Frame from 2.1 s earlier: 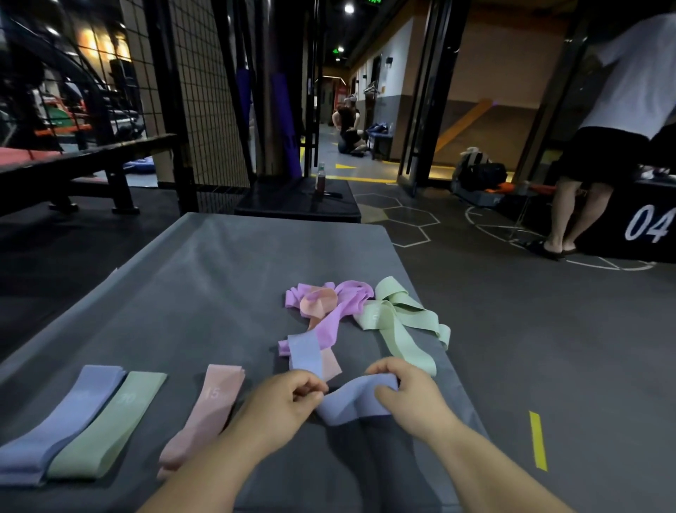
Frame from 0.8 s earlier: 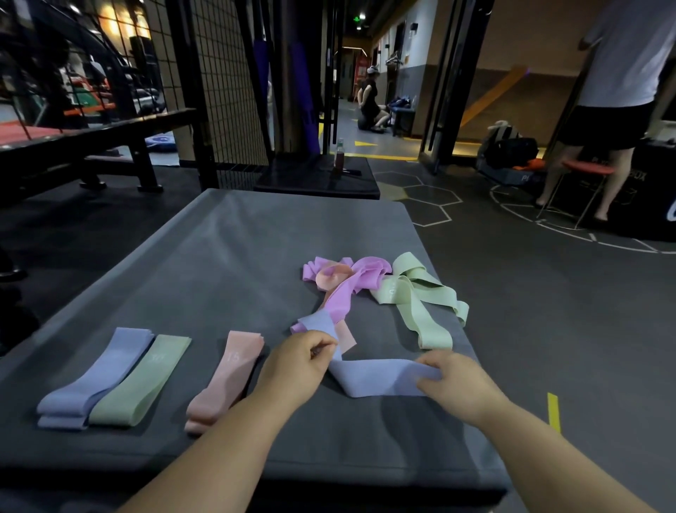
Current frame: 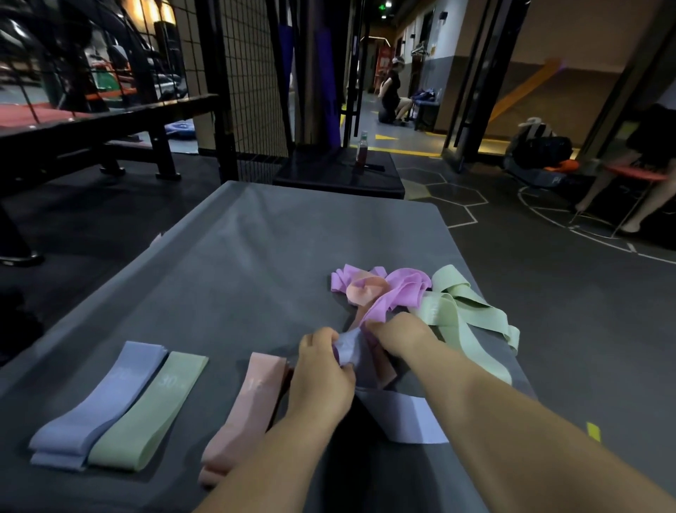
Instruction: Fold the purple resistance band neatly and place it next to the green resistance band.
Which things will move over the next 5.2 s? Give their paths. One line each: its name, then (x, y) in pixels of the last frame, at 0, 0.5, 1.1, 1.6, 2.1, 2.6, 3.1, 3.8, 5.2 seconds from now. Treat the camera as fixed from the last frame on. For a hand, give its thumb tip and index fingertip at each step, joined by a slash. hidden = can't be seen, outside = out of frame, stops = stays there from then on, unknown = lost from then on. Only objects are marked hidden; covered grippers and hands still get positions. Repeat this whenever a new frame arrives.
lavender-blue resistance band: (378, 404) (378, 410) (385, 421) (392, 442) (409, 485) (415, 480) (441, 467) (433, 475) (431, 461)
left hand: (344, 361)/(338, 339) (345, 358)/(338, 320) (341, 369)/(335, 322) (346, 417)/(354, 387) (342, 456)/(337, 419) (342, 469)/(354, 415) (349, 424)/(355, 418) (414, 472)/(417, 420) (330, 430)/(341, 426)
right hand: (366, 335)/(382, 331) (382, 321)/(398, 295) (384, 327)/(388, 319) (458, 429)/(455, 430) (480, 508)/(497, 512) (507, 485)/(517, 482) (552, 465)/(552, 449) outside/(433, 432) (535, 457)/(523, 444)

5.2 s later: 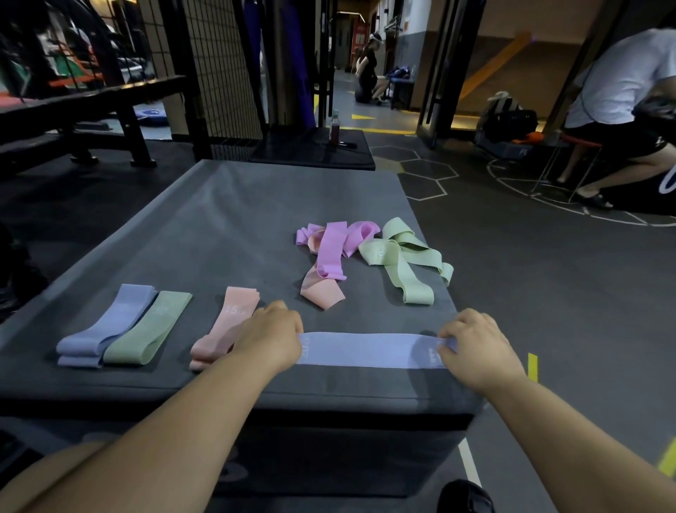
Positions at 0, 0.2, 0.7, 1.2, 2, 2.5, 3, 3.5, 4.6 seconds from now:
lavender-blue resistance band: (368, 350) (370, 324) (362, 344) (368, 345) (352, 340) (342, 345) (344, 348) (375, 350) (397, 354)
left hand: (290, 333)/(300, 331) (293, 313)/(299, 315) (292, 317)/(304, 301) (352, 329)/(369, 281) (322, 293)/(329, 294) (320, 299)/(328, 302) (346, 309)/(336, 306) (377, 343)/(357, 307) (363, 364)/(362, 314)
right hand: (443, 340)/(437, 336) (448, 328)/(444, 328) (409, 353)/(419, 359) (371, 304)/(368, 327) (385, 340)/(388, 322) (379, 367)/(385, 336) (379, 369)/(382, 334) (381, 309)/(383, 338) (438, 342)/(445, 348)

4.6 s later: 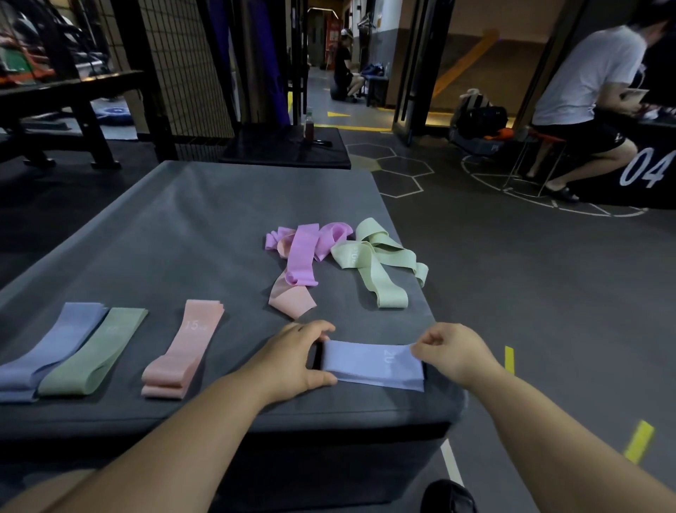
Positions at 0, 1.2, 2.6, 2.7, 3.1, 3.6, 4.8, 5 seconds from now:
lavender-blue resistance band: (372, 364) (373, 370) (338, 355) (337, 355) (342, 355) (347, 355) (338, 356) (340, 355)
left hand: (336, 377)/(334, 323) (330, 361)/(335, 347) (289, 352)/(302, 340) (292, 350)/(303, 340) (297, 353)/(320, 350) (311, 361)/(327, 347) (320, 366)/(330, 332) (321, 366)/(331, 332)
right hand: (414, 348)/(420, 355) (415, 360)/(420, 359) (380, 330)/(364, 325) (382, 332)/(369, 329) (375, 335)/(372, 330) (373, 340)/(368, 326) (355, 367)/(358, 319) (359, 363)/(362, 316)

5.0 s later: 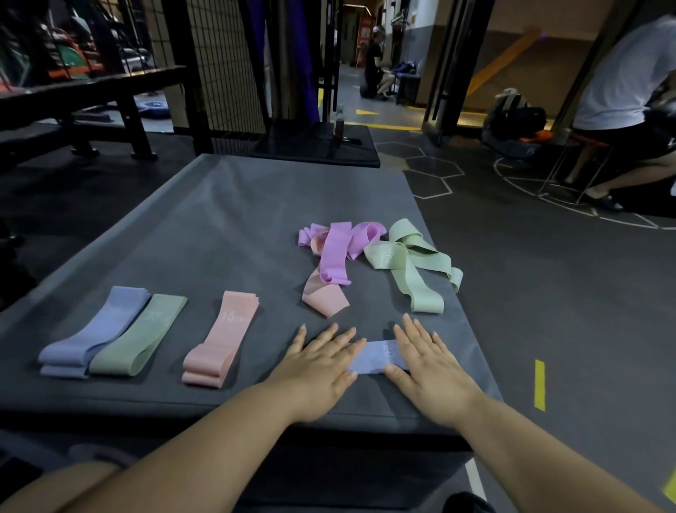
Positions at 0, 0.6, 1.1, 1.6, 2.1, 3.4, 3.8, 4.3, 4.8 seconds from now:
lavender-blue resistance band: (373, 356) (375, 357) (374, 356) (369, 358) (369, 352) (348, 354) stops
left hand: (353, 366)/(363, 333) (357, 364)/(364, 334) (340, 330)/(357, 311) (322, 336)/(327, 328) (319, 342)/(330, 337) (313, 364)/(315, 355) (307, 369)/(332, 356) (308, 379)/(339, 347) (324, 385)/(337, 352)
right hand: (397, 367)/(395, 318) (390, 348)/(396, 320) (413, 343)/(413, 331) (413, 358)/(433, 365) (407, 347)/(419, 342) (384, 322)/(377, 314) (374, 322)/(361, 314) (356, 339)/(357, 307) (365, 332)/(363, 306)

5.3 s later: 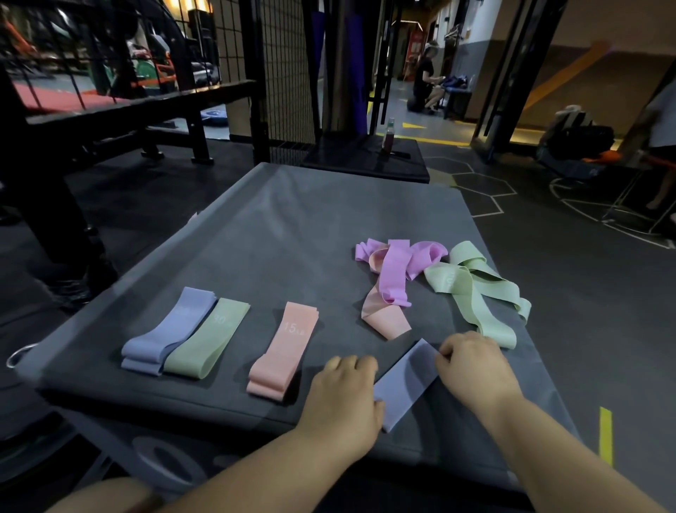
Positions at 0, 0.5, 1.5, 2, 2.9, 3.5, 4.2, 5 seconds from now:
lavender-blue resistance band: (406, 383) (400, 375) (146, 305) (134, 315) (131, 320) (128, 321) (127, 328) (128, 329)
left hand: (380, 389)/(376, 366) (381, 387)/(365, 378) (145, 324)/(148, 320) (132, 332)/(132, 338) (130, 337)/(128, 332) (146, 343)/(139, 339) (140, 332)/(156, 337) (150, 338)/(146, 310)
right hand: (443, 349)/(443, 361) (438, 339)/(437, 342) (223, 273)/(226, 279) (213, 282)/(211, 286) (208, 286)/(205, 285) (198, 285)/(198, 285) (174, 315)/(177, 287) (174, 314)/(172, 289)

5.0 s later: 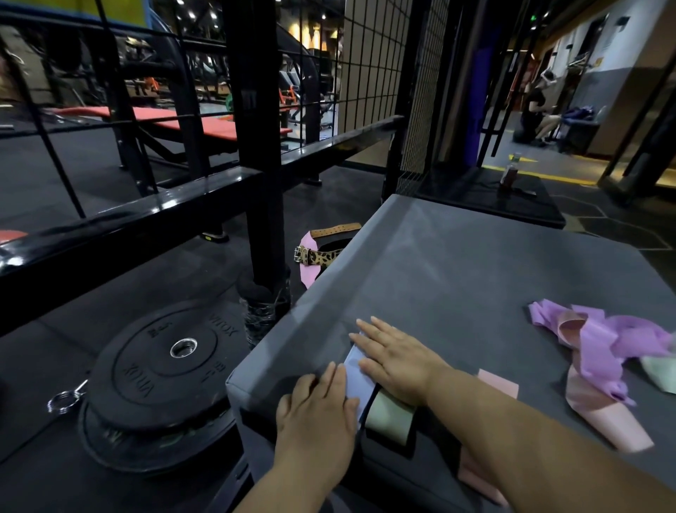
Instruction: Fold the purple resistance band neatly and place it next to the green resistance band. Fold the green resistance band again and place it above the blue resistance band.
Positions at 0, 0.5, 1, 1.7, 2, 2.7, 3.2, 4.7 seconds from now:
lavender-blue resistance band: (357, 383) (357, 384) (357, 384) (358, 382) (356, 381) (374, 369) stops
light green resistance band: (661, 372) (661, 372) (661, 372) (661, 372) (661, 372) (661, 372) (661, 372) (603, 498)
left hand: (353, 386)/(341, 352) (347, 389)/(336, 353) (348, 388)/(336, 352) (348, 391)/(336, 351) (347, 389)/(335, 351) (388, 364)/(371, 333) (579, 421)/(554, 392) outside
right hand: (359, 357)/(351, 327) (353, 357)/(348, 334) (353, 352)/(348, 332) (357, 349)/(347, 322) (356, 349)/(347, 323) (427, 347)/(415, 337) (627, 418)/(602, 398) outside

